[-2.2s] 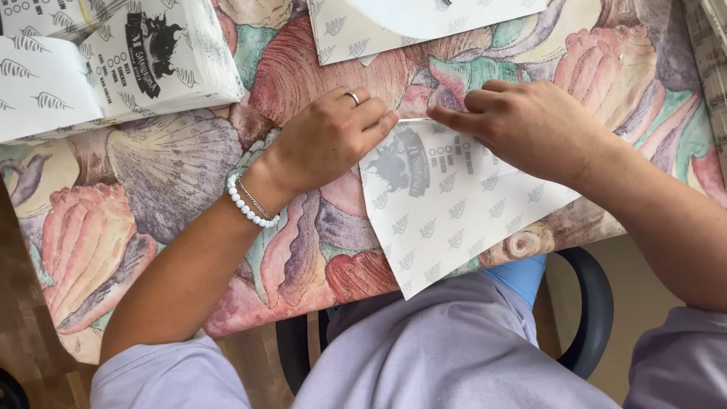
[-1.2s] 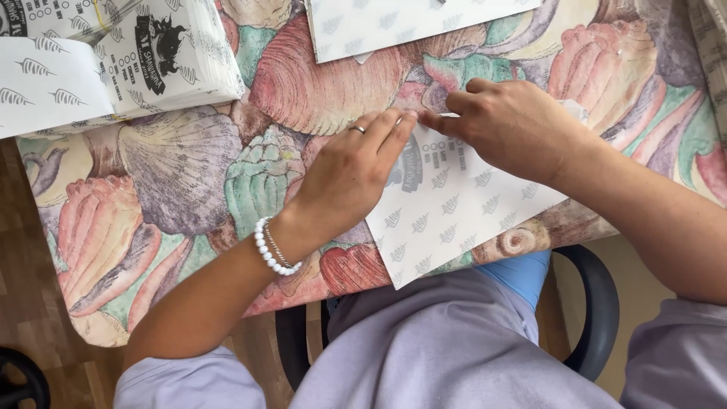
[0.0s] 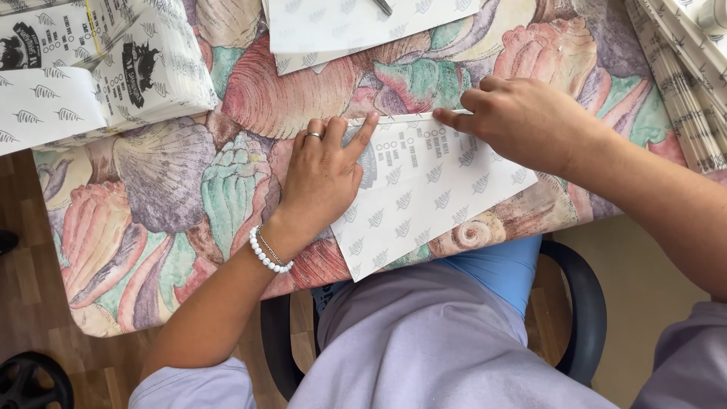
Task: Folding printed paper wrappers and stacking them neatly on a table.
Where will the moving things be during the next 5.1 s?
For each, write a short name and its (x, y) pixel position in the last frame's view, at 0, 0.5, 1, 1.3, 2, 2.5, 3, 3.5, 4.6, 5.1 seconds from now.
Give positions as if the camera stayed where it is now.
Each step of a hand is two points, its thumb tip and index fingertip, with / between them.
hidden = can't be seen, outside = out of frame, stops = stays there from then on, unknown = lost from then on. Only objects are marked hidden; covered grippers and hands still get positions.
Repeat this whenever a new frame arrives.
fern-printed paper wrapper: (423, 187) (421, 189) (424, 181) (426, 184) (414, 188) (410, 184) (413, 180) (416, 177) (410, 100) (471, 172)
left hand: (351, 159)/(373, 114) (356, 153)/(377, 120) (359, 153)/(381, 116) (359, 151)/(375, 116) (361, 151)/(373, 116) (350, 149)/(368, 118) (356, 152)/(370, 116) (378, 144)/(370, 107) (329, 153)/(338, 130) (189, 279)/(269, 160)
right hand: (491, 114)/(436, 109) (485, 113)/(423, 109) (482, 110)/(431, 107) (493, 123)/(468, 114) (417, 122)/(401, 120) (437, 111)/(423, 118) (488, 110)/(479, 113) (500, 114)/(497, 122) (473, 143)/(484, 98) (525, 150)/(535, 125)

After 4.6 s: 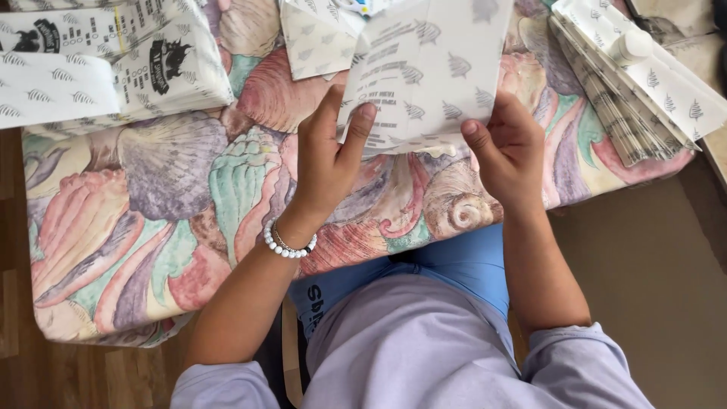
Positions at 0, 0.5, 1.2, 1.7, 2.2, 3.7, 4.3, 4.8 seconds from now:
fern-printed paper wrapper: (426, 77) (466, 149) (411, 168) (440, 177) (448, 191) (439, 180) stops
left hand: (366, 108)/(371, 94) (268, 173)/(317, 109) (335, 164)/(340, 161) (345, 216)/(349, 215) (359, 234)/(358, 233) (349, 227)/(370, 217) (370, 231)/(374, 223) (368, 227)/(374, 213)
right hand: (469, 121)/(476, 86) (511, 124)/(515, 108) (389, 196)/(390, 168) (392, 251)/(390, 234) (411, 241)/(401, 234) (449, 208)/(435, 205) (418, 215)/(418, 215) (447, 208)/(444, 208)

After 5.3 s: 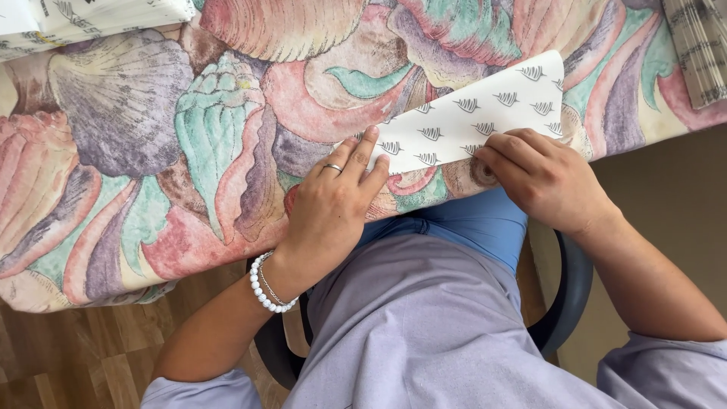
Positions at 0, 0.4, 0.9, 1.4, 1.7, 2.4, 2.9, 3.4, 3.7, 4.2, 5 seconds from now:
fern-printed paper wrapper: (460, 123) (465, 121) (465, 120) (469, 113) (473, 115) (453, 121) (459, 122) (450, 129) (443, 124) (450, 122) (584, 62)
left hand: (358, 182)/(384, 159) (364, 179)/(384, 159) (356, 180)/(384, 162) (365, 178)/(382, 167) (359, 180)/(379, 167) (368, 183)/(424, 158) (372, 179)/(398, 155) (375, 161)/(388, 152) (356, 167)/(372, 131) (392, 133)/(382, 113) (516, 24)/(509, 10)
right hand: (498, 151)/(482, 149) (505, 153)/(489, 147) (492, 152)/(484, 147) (432, 152)/(407, 126) (428, 126)/(401, 116) (487, 148)/(492, 152) (512, 140)/(497, 149) (429, 144)/(422, 101) (480, 101)/(475, 77) (491, 86)/(505, 37) (690, 63)/(673, 97)

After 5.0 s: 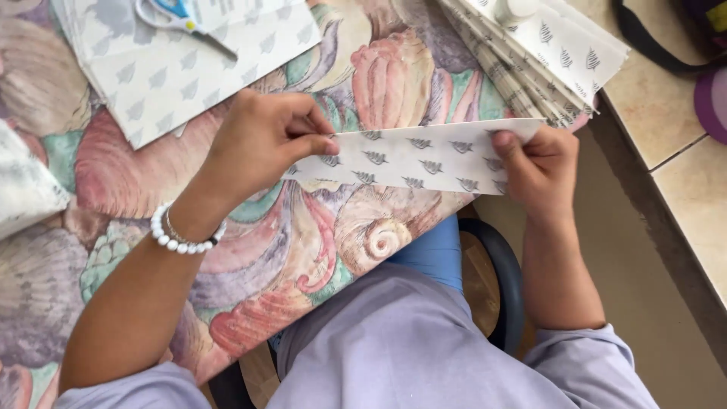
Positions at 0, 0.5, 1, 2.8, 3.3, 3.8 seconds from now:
fern-printed paper wrapper: (415, 157) (656, 73) (579, 62) hidden hidden hidden
bundle of folded paper wrappers: hidden hidden hidden (638, 23) outside outside
small white-capped bottle: (518, 7) (518, 7) hidden outside hidden hidden
left hand: (342, 152)/(332, 143) (527, 30)/outside outside (495, 17)/outside (475, 13)/outside (426, 70)/(382, 54)
right hand: (499, 132)/(501, 154) outside (666, 67)/(650, 97) outside outside (435, 76)/(445, 11)

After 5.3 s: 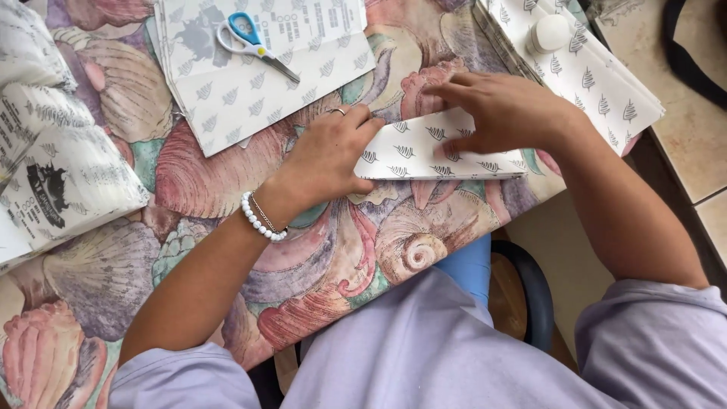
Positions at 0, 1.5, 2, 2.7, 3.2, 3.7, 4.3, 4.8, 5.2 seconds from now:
bundle of folded paper wrappers: (437, 148) (426, 144) (424, 148) (420, 148) (427, 146) stops
left hand: (374, 193)/(381, 123) (370, 185)/(384, 175) (375, 182)/(373, 162) (366, 195)/(365, 184) (369, 203)/(416, 175) (370, 204)/(417, 174) (371, 203)/(418, 176) (369, 200)/(414, 173) (327, 192)/(364, 181)
right hand: (441, 152)/(425, 106) (453, 180)/(456, 177) (451, 189)/(445, 166) (454, 188)/(436, 151) (490, 180)/(462, 175) (489, 184)/(466, 175) (515, 191)/(460, 175) (508, 192)/(440, 176) (515, 191)/(444, 175)

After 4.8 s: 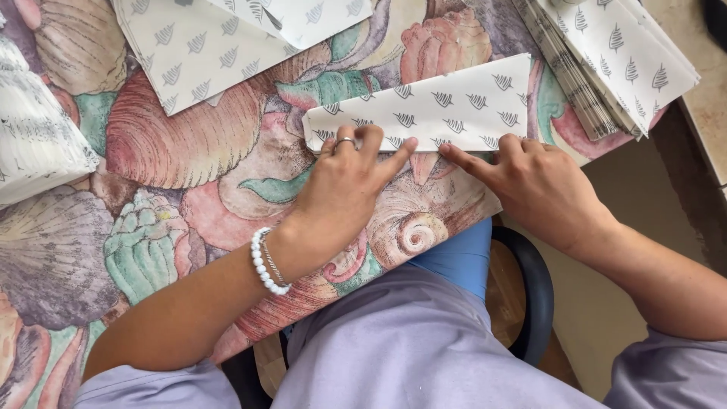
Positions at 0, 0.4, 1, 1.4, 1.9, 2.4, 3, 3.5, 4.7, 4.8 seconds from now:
bundle of folded paper wrappers: (426, 112) (426, 113) (409, 119) (418, 128) (534, 5) (519, 35) (526, 65) (515, 37) (610, 29) (611, 32)
small white-capped bottle: outside outside outside outside outside outside outside outside outside (588, 1)
left hand: (359, 173)/(412, 141) (311, 160)/(354, 150) (343, 145)/(347, 150) (349, 153)/(355, 118) (527, 94)/(467, 49) (487, 123)/(462, 89) (501, 113)/(467, 133) (524, 78)/(513, 95) (577, 32)/outside (578, 34)/outside
right hand: (516, 167)/(441, 147) (525, 165)/(445, 146) (412, 111)/(401, 75) (423, 110)/(424, 93) (502, 76)/(523, 16) (493, 104)/(518, 60) (555, 118)/(598, 39) (590, 143)/(577, 126) (657, 74)/(655, 85) (655, 76)/(670, 74)

